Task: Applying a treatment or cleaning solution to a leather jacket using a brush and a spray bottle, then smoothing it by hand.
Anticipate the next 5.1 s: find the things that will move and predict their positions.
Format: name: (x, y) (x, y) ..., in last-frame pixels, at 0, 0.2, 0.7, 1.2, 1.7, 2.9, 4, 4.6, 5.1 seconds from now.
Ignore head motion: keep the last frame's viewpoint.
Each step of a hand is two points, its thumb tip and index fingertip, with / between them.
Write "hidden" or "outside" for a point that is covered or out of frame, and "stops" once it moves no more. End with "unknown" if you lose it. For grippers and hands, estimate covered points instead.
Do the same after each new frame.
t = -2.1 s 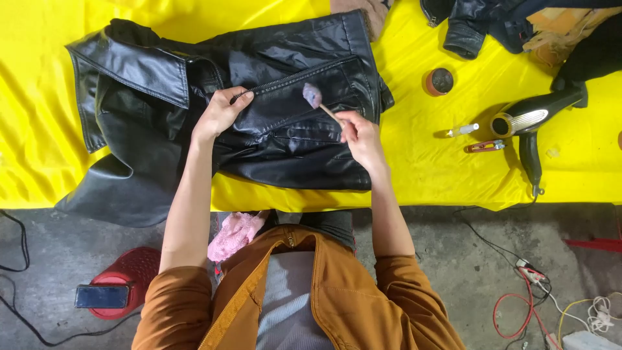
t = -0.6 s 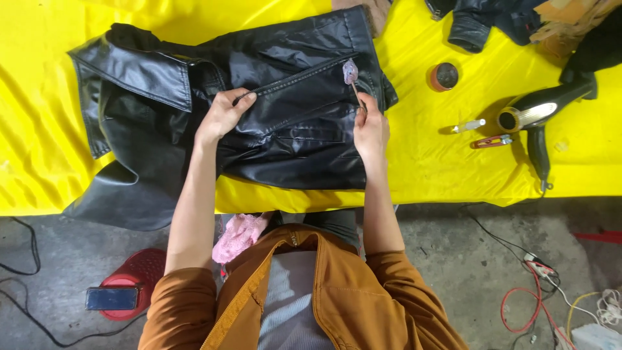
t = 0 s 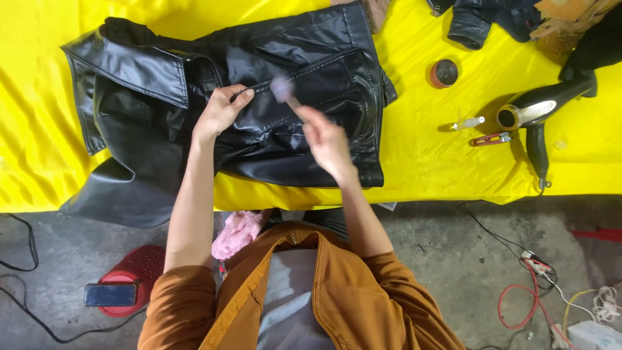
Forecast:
wooden-handled swab brush: (293, 102) (331, 83) (346, 88) (351, 97) (309, 106) (337, 75) (311, 93) (345, 86) (347, 98)
right hand: (304, 128)/(296, 109) (344, 108)/(338, 89) (358, 111)/(349, 94) (363, 123)/(358, 106) (325, 128)/(316, 113) (350, 95)/(344, 79) (330, 112)/(320, 97) (357, 108)/(350, 92) (361, 121)/(355, 104)

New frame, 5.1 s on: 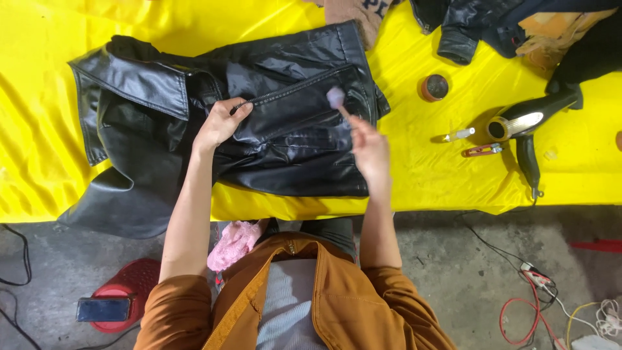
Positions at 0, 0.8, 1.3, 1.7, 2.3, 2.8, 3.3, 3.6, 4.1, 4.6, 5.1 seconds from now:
wooden-handled swab brush: (343, 111) (340, 95) (344, 93) (350, 94) (308, 118) (286, 135) (282, 132) (332, 113) (306, 121) (280, 126) (281, 119)
right hand: (356, 133)/(350, 117) (351, 119)/(347, 103) (355, 115)/(348, 101) (362, 114)/(358, 99) (327, 139)/(317, 123) (308, 153)/(298, 140) (305, 151)/(294, 138) (342, 143)/(340, 121) (325, 145)/(317, 127) (300, 146)/(289, 131) (302, 135)/(292, 123)

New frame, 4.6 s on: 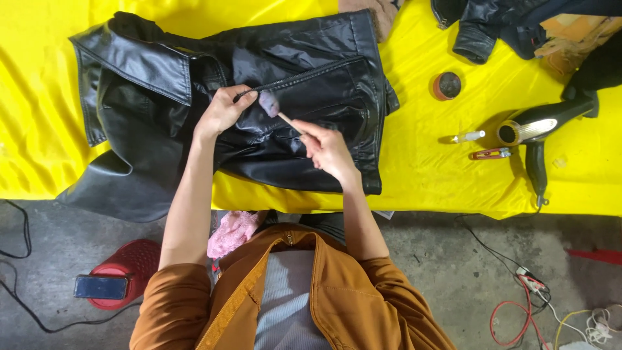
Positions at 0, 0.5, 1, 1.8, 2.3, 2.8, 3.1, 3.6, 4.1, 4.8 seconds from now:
wooden-handled swab brush: (285, 118) (286, 110) (312, 97) (297, 127) (327, 116) (449, 99) (438, 110) stops
small white spray bottle: (469, 136) (469, 136) (469, 136) (469, 136) (469, 136) (469, 136) (441, 124) (389, 102) (331, 77) (292, 106)
right hand: (304, 139)/(294, 123) (307, 128)/(298, 115) (332, 125)/(323, 101) (320, 145)/(309, 132) (343, 138)/(336, 122) (449, 113)/(449, 104) (464, 118)/(481, 109) (469, 129)/(488, 111) (325, 77)/(328, 61) (279, 108)/(283, 100)

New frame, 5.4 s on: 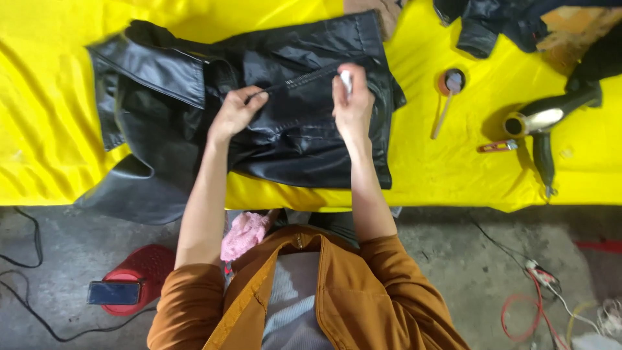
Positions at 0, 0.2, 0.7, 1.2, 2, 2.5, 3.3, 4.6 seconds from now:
small white spray bottle: (347, 83) (301, 115) (381, 73) (350, 52) (348, 75) (379, 62) (304, 90) (315, 97)
right hand: (339, 80)/(339, 70) (291, 123)/(286, 109) (373, 67)/(374, 61) (341, 43)/(341, 37) (336, 65)/(338, 61) (372, 49)/(369, 45) (289, 82)/(285, 77) (303, 89)/(302, 85)

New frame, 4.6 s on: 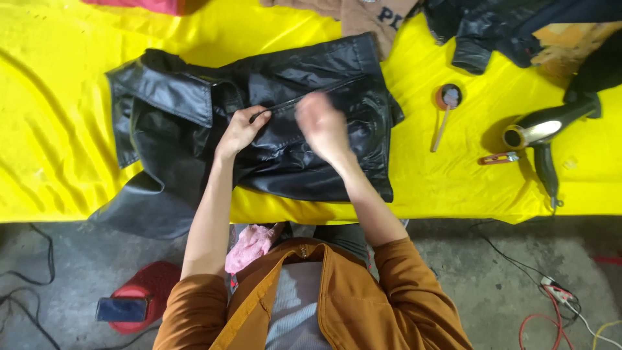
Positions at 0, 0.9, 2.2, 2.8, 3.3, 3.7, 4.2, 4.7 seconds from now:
wooden-handled swab brush: (444, 119) (444, 119) (444, 119) (444, 119) (444, 119) (444, 119) (443, 115) (379, 103)
small white spray bottle: (312, 115) (330, 101) (323, 108) (487, 133) (507, 157) (497, 158) (482, 160) (482, 160)
right hand: (302, 108)/(301, 104) (317, 99)/(319, 99) (312, 103)/(310, 98) (488, 121)/(498, 121) (490, 149)/(502, 146) (491, 144)/(515, 140) (433, 136)/(446, 129) (401, 127)/(394, 121)

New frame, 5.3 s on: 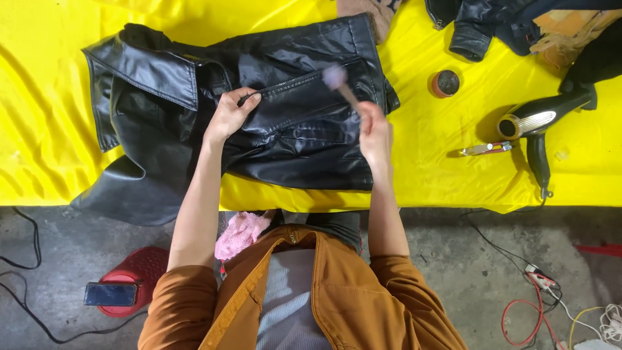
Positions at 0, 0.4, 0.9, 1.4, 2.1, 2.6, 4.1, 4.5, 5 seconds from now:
wooden-handled swab brush: (348, 94) (361, 93) (302, 115) (356, 113) (337, 99) (305, 104) (310, 122) (339, 109) (310, 105)
right hand: (365, 116)/(359, 104) (369, 112)/(364, 104) (325, 132)/(316, 125) (377, 135)/(367, 124) (357, 118)/(349, 108) (330, 122)/(323, 114) (328, 145)/(322, 134) (351, 131)/(346, 122) (327, 127)/(321, 117)

